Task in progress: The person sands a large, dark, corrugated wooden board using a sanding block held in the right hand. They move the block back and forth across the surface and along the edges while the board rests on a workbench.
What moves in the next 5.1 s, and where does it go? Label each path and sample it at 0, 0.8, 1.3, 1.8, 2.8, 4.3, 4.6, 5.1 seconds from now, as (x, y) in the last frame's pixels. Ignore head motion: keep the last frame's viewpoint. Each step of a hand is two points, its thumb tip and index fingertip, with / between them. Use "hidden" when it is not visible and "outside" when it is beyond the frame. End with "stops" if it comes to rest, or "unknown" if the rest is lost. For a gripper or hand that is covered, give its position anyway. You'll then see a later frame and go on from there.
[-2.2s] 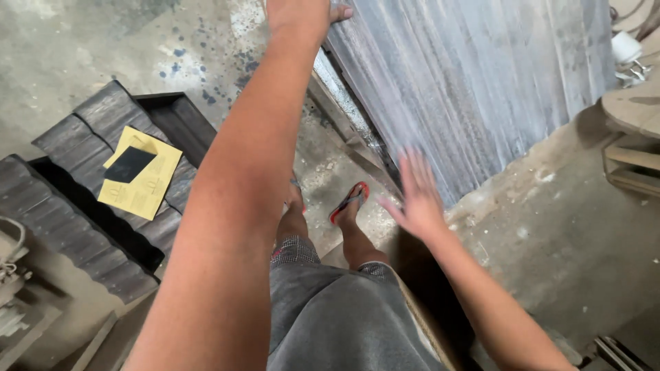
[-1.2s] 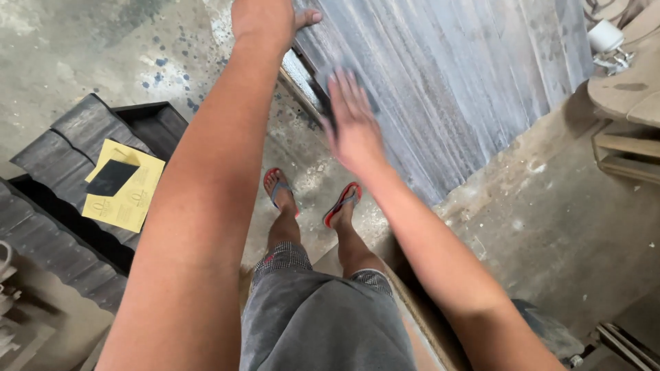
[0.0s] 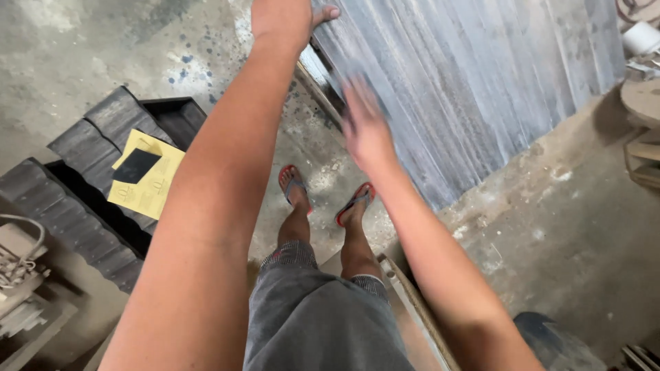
gray sanding block: (363, 99) (479, 295) (502, 206) (388, 110) (344, 32) (353, 40) (355, 32) (337, 6)
left hand: (340, 15)/(298, 23) (404, 222)/(430, 205) (476, 195)/(455, 157) (410, 125)/(386, 90) (395, 30)/(344, 12) (394, 35)/(351, 9) (394, 22)/outside (388, 6)/outside
right hand: (356, 123)/(349, 85) (493, 300)/(494, 286) (512, 200)/(499, 187) outside outside stops

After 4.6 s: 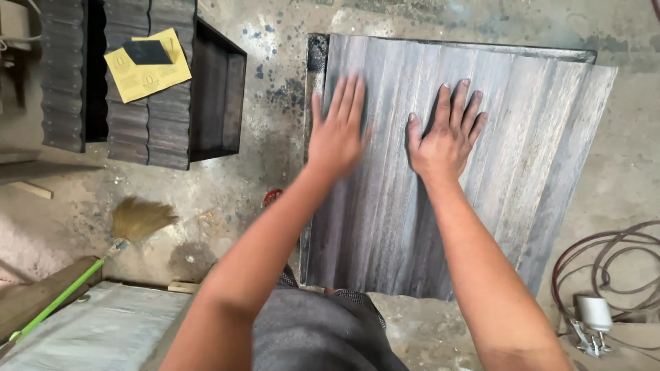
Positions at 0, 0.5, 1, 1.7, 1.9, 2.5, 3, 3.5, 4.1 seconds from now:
gray sanding block: (349, 95) (350, 68) (354, 65) (342, 59) (339, 74) (335, 97) (338, 74) (340, 79) (337, 74)
left hand: (379, 114)/(362, 72) (383, 100)/(363, 58) (385, 92)/(366, 50) (394, 105)/(357, 49) (393, 119)/(355, 59) (390, 135)/(353, 74) (388, 109)/(345, 53) stops

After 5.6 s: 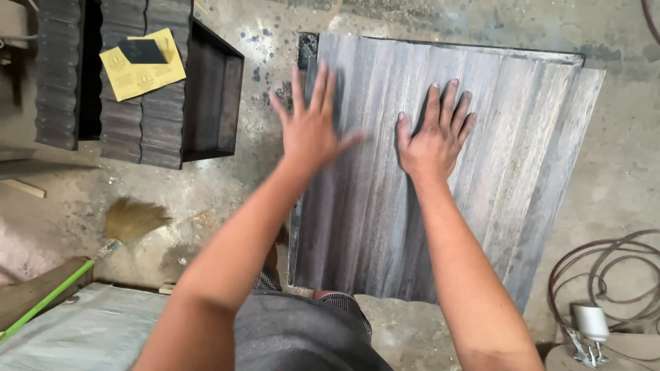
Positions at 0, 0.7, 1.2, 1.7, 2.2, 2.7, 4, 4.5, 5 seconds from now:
gray sanding block: (319, 88) (327, 120) (324, 53) (293, 81) (328, 62) (325, 72) (323, 57) (321, 72) (327, 58)
left hand: (371, 126)/(333, 61) (376, 163)/(338, 101) (371, 90)/(336, 42) (301, 101)/(298, 91) (348, 92)/(332, 61) (347, 81)/(325, 55) (341, 85)/(333, 56) (345, 86)/(332, 57) (382, 105)/(338, 46)

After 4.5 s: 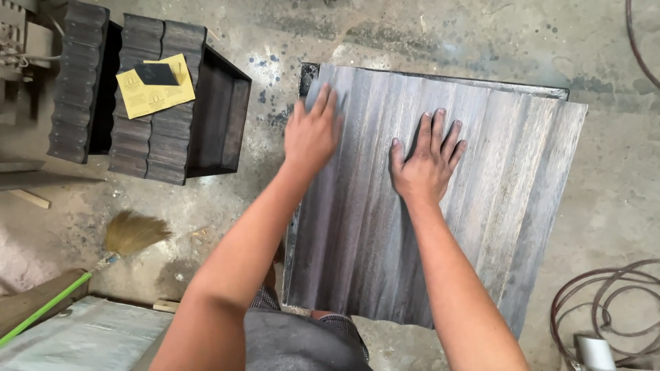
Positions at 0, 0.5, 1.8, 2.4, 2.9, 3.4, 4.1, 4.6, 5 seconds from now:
gray sanding block: (321, 100) (327, 88) (328, 123) (308, 231) (330, 51) (295, 246) (242, 278) (283, 232) (341, 58)
left hand: (343, 113)/(332, 86) (377, 132)/(337, 77) (374, 171)/(341, 108) (317, 260)/(313, 220) (349, 88)/(334, 42) (313, 268)/(305, 233) (238, 275)/(241, 272) (296, 249)/(286, 214) (347, 79)/(335, 48)

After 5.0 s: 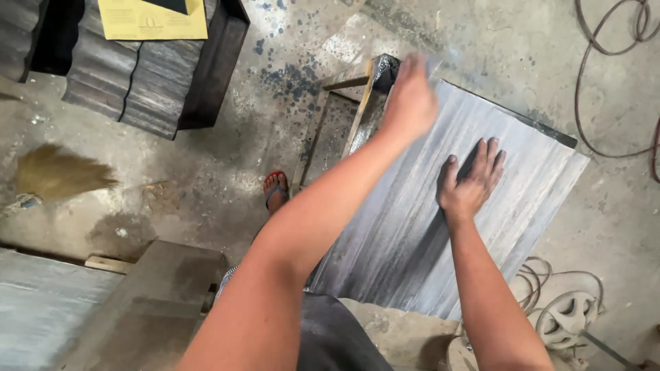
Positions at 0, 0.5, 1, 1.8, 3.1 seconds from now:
gray sanding block: (420, 70) (323, 282) (384, 301) (453, 322) outside
left hand: (419, 93)/(416, 57) (321, 294)/(321, 261) (310, 342)/(327, 330) (328, 307)/(379, 288) (314, 187)/(351, 190)
right hand: (455, 159)/(484, 140) (452, 158)/(481, 140) (346, 365)/(344, 320) (448, 313)/(459, 319) outside

